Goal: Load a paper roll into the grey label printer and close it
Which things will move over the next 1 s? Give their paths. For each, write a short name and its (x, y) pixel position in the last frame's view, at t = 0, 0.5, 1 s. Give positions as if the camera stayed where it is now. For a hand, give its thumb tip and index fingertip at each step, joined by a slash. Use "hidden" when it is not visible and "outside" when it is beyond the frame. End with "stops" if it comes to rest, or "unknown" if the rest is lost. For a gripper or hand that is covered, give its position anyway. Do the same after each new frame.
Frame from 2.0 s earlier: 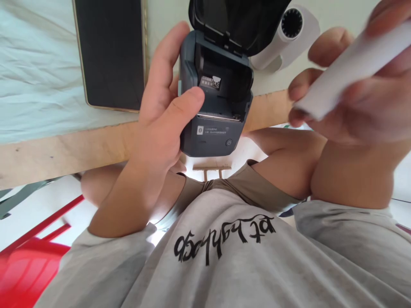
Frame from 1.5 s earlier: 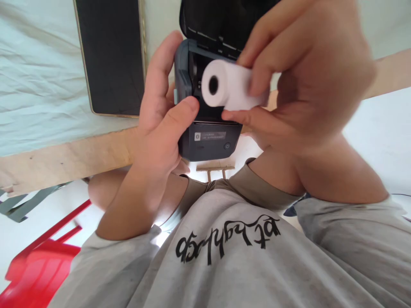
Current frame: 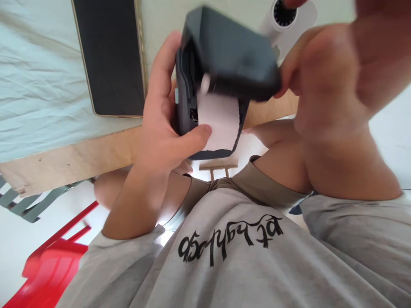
small white paper roll: (218, 115) (217, 138) (213, 136)
left hand: (211, 137)/(191, 30) (213, 118)/(190, 42) (164, 80)/(193, 55)

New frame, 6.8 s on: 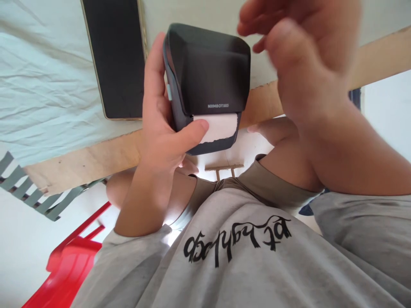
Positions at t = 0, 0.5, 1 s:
small white paper roll: (217, 126) (215, 135) (213, 132)

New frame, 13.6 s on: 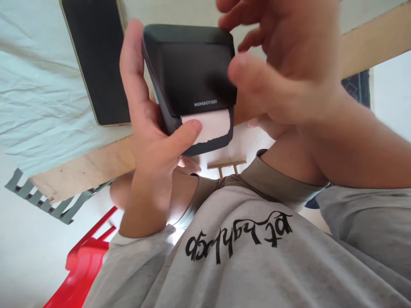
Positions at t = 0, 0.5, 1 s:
right hand: (249, 66)/(216, 8) (220, 106)/(189, 38) unknown

